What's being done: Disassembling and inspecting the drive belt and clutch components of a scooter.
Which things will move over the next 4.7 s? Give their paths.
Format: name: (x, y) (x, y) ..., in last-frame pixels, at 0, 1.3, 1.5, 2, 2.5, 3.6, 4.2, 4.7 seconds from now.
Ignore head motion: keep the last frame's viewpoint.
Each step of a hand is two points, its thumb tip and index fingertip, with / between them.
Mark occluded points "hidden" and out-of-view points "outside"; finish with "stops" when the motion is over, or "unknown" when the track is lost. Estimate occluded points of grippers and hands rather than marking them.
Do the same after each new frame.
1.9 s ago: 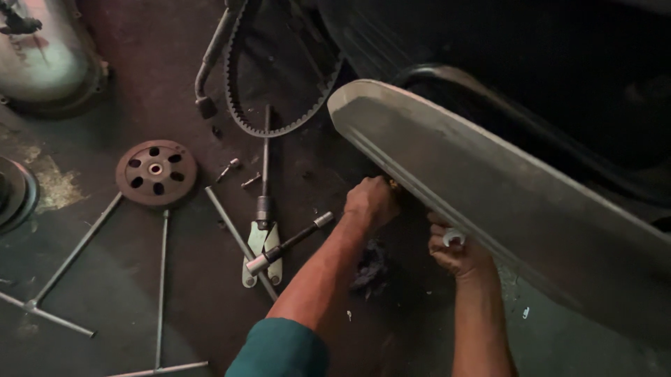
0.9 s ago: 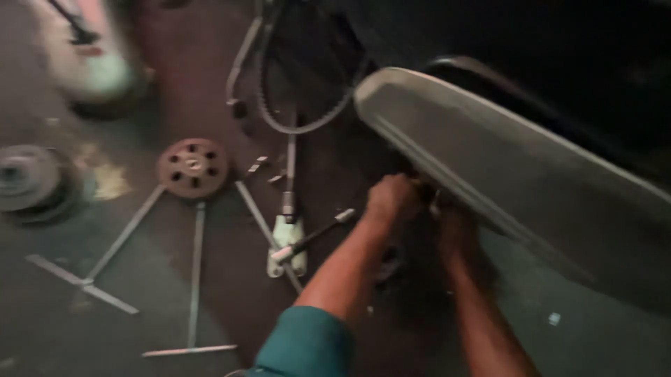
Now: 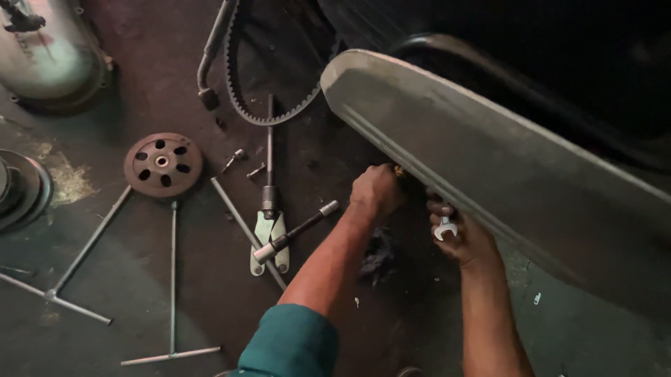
silver open-end wrench: (446, 225) (422, 214) (418, 213) (422, 215) (449, 218) (464, 229) (430, 197) (460, 225)
right hand: (434, 202)/(431, 193) (501, 171)/(490, 181) (443, 184)/(430, 195) (430, 196)/(423, 206) (466, 183)/(448, 189) (476, 191)/(450, 194) (439, 188)/(423, 195) (457, 191)/(445, 194)

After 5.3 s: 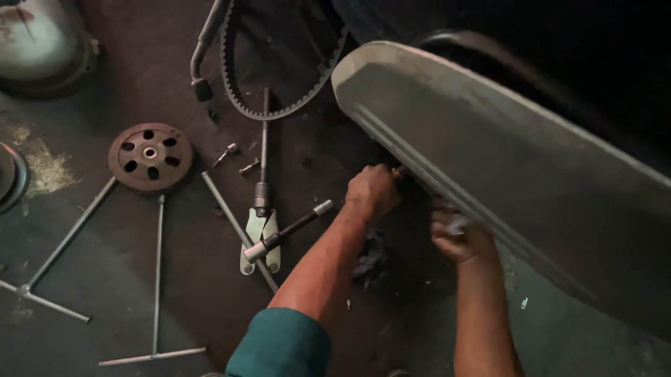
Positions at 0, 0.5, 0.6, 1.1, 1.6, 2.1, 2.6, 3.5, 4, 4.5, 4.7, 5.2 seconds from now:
silver open-end wrench: (456, 223) (418, 203) (408, 217) (451, 222) (410, 207) (464, 223) (461, 228) (454, 239) (466, 222) (402, 210) (406, 222) (445, 236)
right hand: (463, 188)/(450, 190) (420, 192)/(429, 188) (411, 201)/(417, 203) (454, 191)/(440, 194) (411, 200)/(415, 201) (473, 194)/(458, 197) (472, 185)/(462, 185) (466, 202)/(445, 203) (477, 191)/(463, 193) (411, 199)/(399, 204) (413, 213)/(404, 218) (457, 195)/(441, 206)

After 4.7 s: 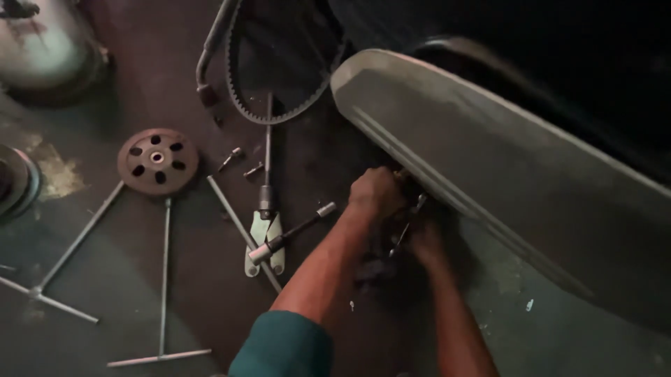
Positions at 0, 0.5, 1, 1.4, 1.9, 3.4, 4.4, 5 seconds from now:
silver open-end wrench: (407, 225) (444, 238) (441, 232) (418, 206) (430, 229) (443, 228) (459, 226) (415, 203)
right hand: (413, 216)/(405, 222) (454, 197)/(439, 208) (460, 198)/(447, 202) (426, 193)/(419, 201) (442, 190)/(427, 206) (456, 191)/(445, 193) (471, 186)/(461, 190) (423, 191)/(423, 193)

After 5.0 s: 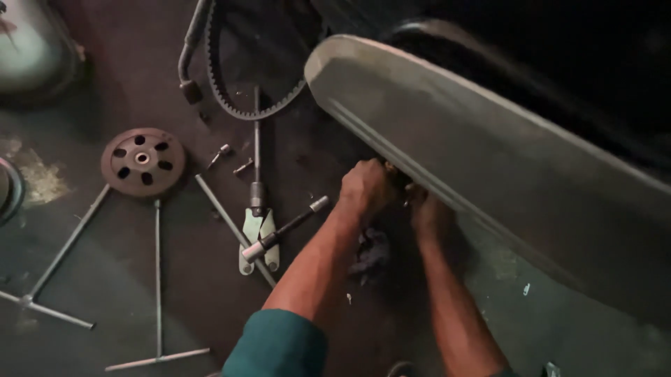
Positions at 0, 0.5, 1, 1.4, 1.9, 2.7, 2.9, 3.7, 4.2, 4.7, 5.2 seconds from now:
silver open-end wrench: (409, 194) (426, 228) (441, 221) (409, 204) (432, 230) (407, 219) (402, 216) (406, 230) (409, 221) (394, 209) (408, 216)
left hand: (388, 184)/(380, 180) (403, 176)/(402, 163) (403, 179)/(404, 166) (407, 187)/(400, 174) (403, 182)/(396, 172) (402, 180)/(397, 169) (403, 180)/(393, 171) (397, 180)/(390, 173) (398, 181)/(393, 172) (398, 181)/(393, 169) (396, 181)/(389, 172)
right hand: (417, 181)/(418, 183) (454, 191)/(436, 193) (496, 179)/(468, 182) (409, 197)/(404, 199) (452, 190)/(435, 190) (475, 181)/(463, 185) (428, 190)/(419, 188) (418, 194)/(410, 203) (424, 185)/(412, 196) (415, 190)/(418, 184) (425, 186)/(412, 193)

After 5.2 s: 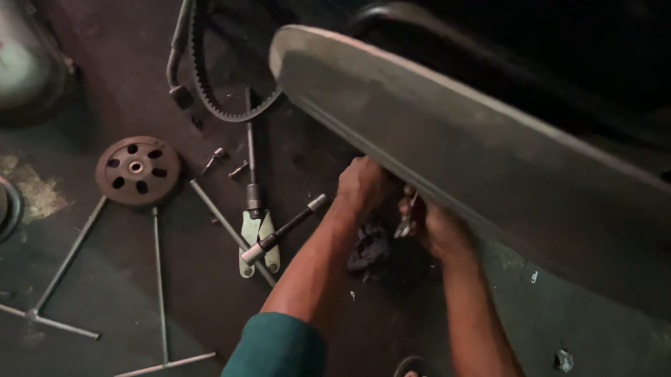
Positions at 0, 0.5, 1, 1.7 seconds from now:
silver open-end wrench: (407, 215) (397, 207) (403, 218) (422, 215)
right hand: (421, 183)/(409, 191) (432, 194)/(419, 195) (416, 188)/(400, 196) (441, 181)/(427, 188)

